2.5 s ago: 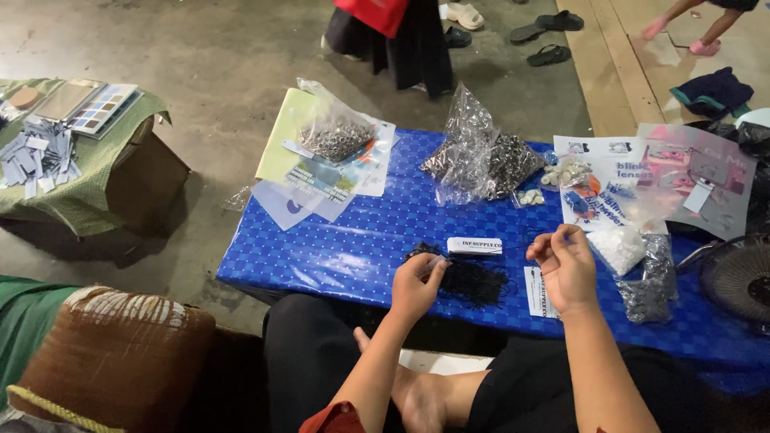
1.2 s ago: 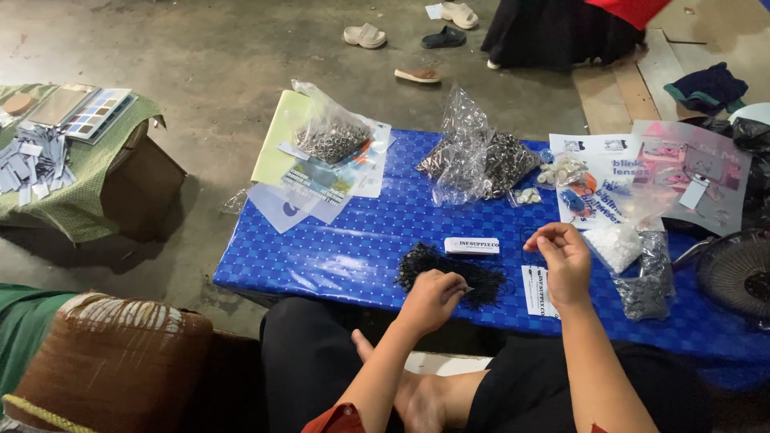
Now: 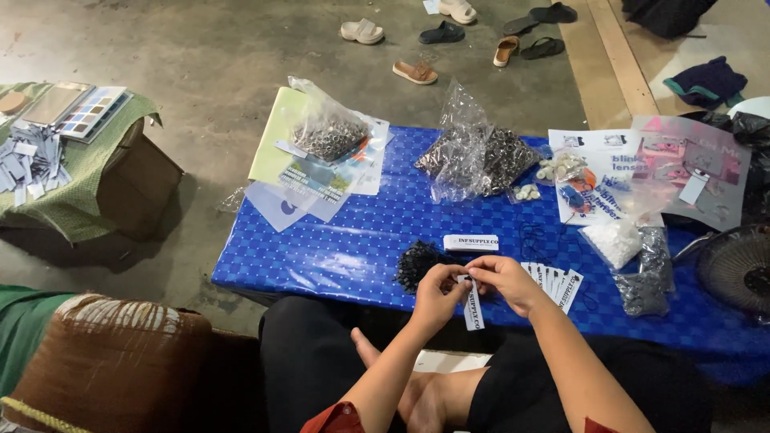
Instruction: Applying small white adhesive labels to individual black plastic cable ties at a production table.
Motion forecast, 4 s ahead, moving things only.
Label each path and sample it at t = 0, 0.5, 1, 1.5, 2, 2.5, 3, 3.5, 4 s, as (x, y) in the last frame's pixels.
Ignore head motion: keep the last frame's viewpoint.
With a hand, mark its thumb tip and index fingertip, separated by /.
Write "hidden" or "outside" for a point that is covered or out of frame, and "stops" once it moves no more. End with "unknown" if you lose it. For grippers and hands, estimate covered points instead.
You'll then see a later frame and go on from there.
white printed label tag: (472, 306) (469, 303) (471, 304) (472, 301) (511, 290) (538, 289) (549, 283) stops
thin black cable tie: (466, 275) (468, 268) (470, 267) (478, 264) (528, 251) (570, 249) (565, 249) (564, 247) (559, 246)
left hand: (468, 283)/(466, 271) (467, 284)/(467, 273) (469, 285)/(469, 271) (471, 287)/(468, 281) (501, 294)/(508, 292) (540, 299)/(550, 288) (538, 304)/(548, 293) (545, 312)/(549, 300) (545, 314)/(547, 298)
right hand: (469, 272)/(464, 270) (476, 270)/(471, 254) (472, 273)/(471, 256) (480, 263)/(480, 249) (536, 235)/(539, 228) (582, 233)/(580, 226) (572, 239)/(567, 232) (574, 238)/(567, 232) (564, 242)/(560, 235)

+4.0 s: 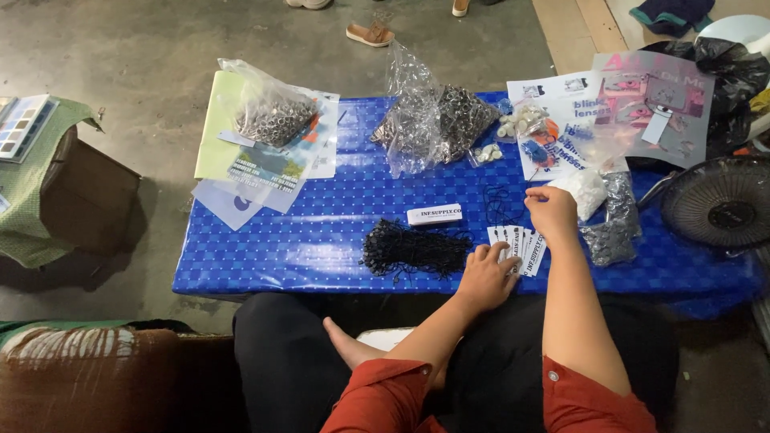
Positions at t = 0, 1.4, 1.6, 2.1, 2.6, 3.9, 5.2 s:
white printed label tag: (434, 214) (434, 214) (434, 214) (435, 212) (357, 264) (377, 267) (347, 266)
left hand: (516, 278)/(517, 261) (403, 297)/(409, 284) (394, 288)/(399, 276) (372, 272)/(381, 268) (352, 264)/(357, 254) (399, 274)/(384, 255) (368, 259)/(355, 254)
right hand: (528, 202)/(524, 195) (459, 216)/(453, 202) (461, 216)/(455, 202) (462, 200)/(460, 201) (386, 278)/(386, 275) (387, 262)/(383, 262) (422, 240)/(418, 239)

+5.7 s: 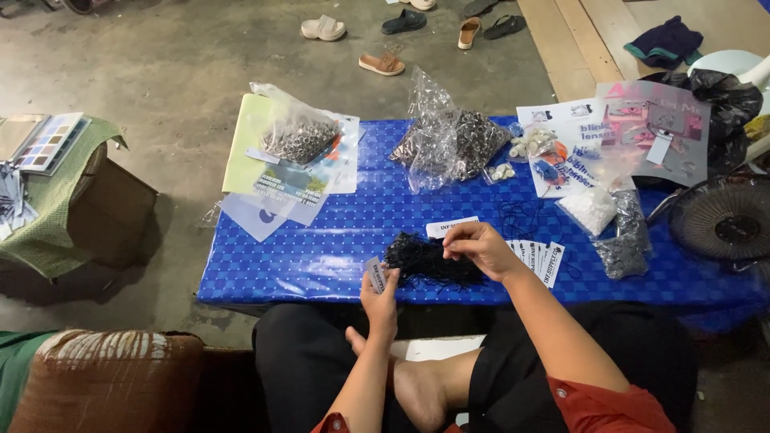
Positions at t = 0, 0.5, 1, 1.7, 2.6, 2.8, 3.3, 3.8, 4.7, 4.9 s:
white printed label tag: (375, 275) (390, 275) (400, 272) (416, 275) (408, 274) (408, 272) (402, 269) (409, 275) (425, 274) (434, 260)
thin black cable tie: (442, 245) (439, 236) (420, 259) (422, 266) (418, 271) (423, 264) (438, 245) (437, 265) (440, 253) (451, 239)
left hand: (396, 271)/(385, 265) (408, 274)/(398, 261) (402, 275)/(403, 266) (419, 282)/(426, 275) (408, 279)/(418, 277) (405, 277)/(413, 276) (399, 277)/(407, 277) (408, 279)/(416, 278) (426, 281)/(432, 281) (437, 291)/(435, 280)
right hand: (448, 248)/(443, 243) (453, 235)/(447, 226) (429, 259)/(420, 256) (428, 273)/(421, 259) (420, 275)/(416, 271) (427, 258)/(424, 254) (479, 214)/(479, 210) (452, 264)/(453, 266) (443, 262)/(438, 254) (451, 247)/(447, 241)

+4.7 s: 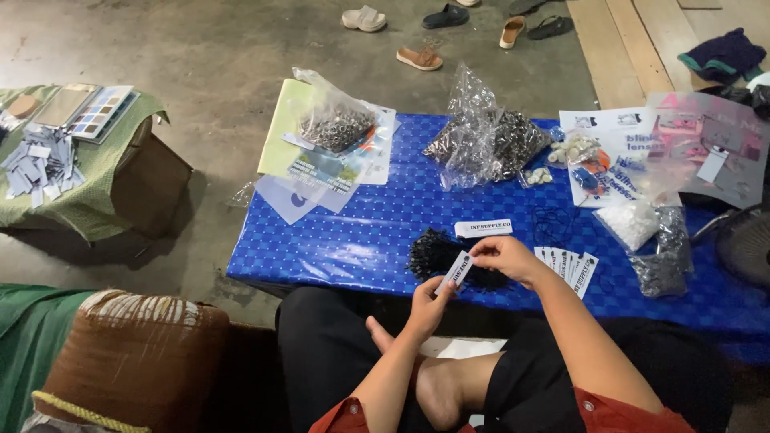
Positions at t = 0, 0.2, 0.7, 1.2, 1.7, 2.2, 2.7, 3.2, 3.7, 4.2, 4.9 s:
white printed label tag: (455, 273) (465, 260) (619, 259) (583, 278) (576, 275) stops
white printed label tag: (484, 227) (484, 227) (484, 227) (484, 227) (484, 227) (484, 227) (484, 227) (466, 229) (398, 265) (425, 263) (425, 264)
thin black cable tie: (470, 254) (483, 241) (628, 233) (583, 250) (584, 240) hidden hidden hidden hidden hidden hidden
left hand: (453, 280)/(458, 281) (464, 291)/(463, 280) (457, 277)/(459, 260) (449, 276)/(450, 255) (449, 275)/(449, 257) (448, 275)/(448, 256) (447, 275)/(448, 257) (444, 268)/(440, 253) (385, 255)/(386, 245) (425, 267)/(426, 257) (428, 265)/(427, 258)
right hand: (472, 263)/(468, 255) (482, 248)/(479, 242) (629, 239)/(623, 230) (581, 260)/(575, 252) (590, 255)/(583, 240) (566, 228)/(562, 219) (506, 235)/(501, 221) (485, 232)/(482, 220) (446, 267)/(440, 257) (450, 266)/(451, 265) (446, 263)/(448, 264)

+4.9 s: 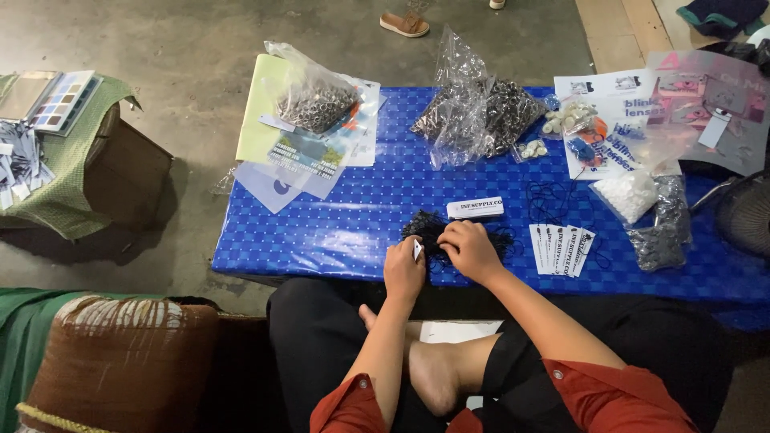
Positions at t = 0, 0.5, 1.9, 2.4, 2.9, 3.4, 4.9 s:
white printed label tag: (417, 249) (417, 250) (395, 267) (439, 277) (436, 263) (440, 264) (450, 286)
thin black cable tie: hidden (443, 235) (442, 233) (445, 224) (463, 244) (444, 246) (444, 253)
left hand: (421, 249)/(419, 242) (421, 249)/(420, 242) (400, 245)/(408, 246) (455, 263)/(453, 262) (457, 259)/(451, 242) (438, 255)/(443, 244) (444, 258)/(447, 254)
right hand: (439, 246)/(441, 246) (445, 237)/(443, 232) (446, 234)/(440, 235) (461, 216)/(448, 215) (477, 236)/(476, 234) (445, 248)/(446, 256) (442, 252)/(447, 263)

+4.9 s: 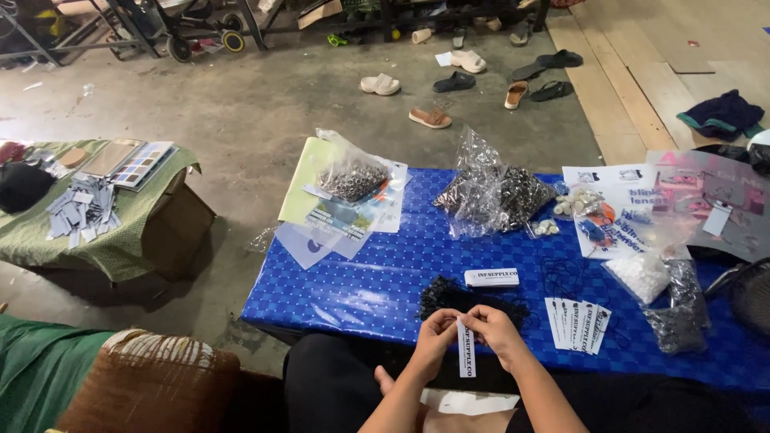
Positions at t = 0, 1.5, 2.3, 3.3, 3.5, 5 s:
white printed label tag: (466, 349) (496, 325) (509, 320) (582, 299) (630, 252) (596, 331)
thin black cable tie: (461, 316) (455, 297) (455, 300) (574, 269) (647, 222) (607, 305)
left hand: (461, 321)/(464, 317) (415, 300)/(416, 299) (405, 298)/(406, 298) (436, 307)/(437, 299) stops
right hand: (458, 316)/(463, 327) (494, 302)/(492, 294) (504, 302)/(497, 290) (578, 276)/(573, 273) (640, 230)/(647, 220) (611, 311)/(606, 307)

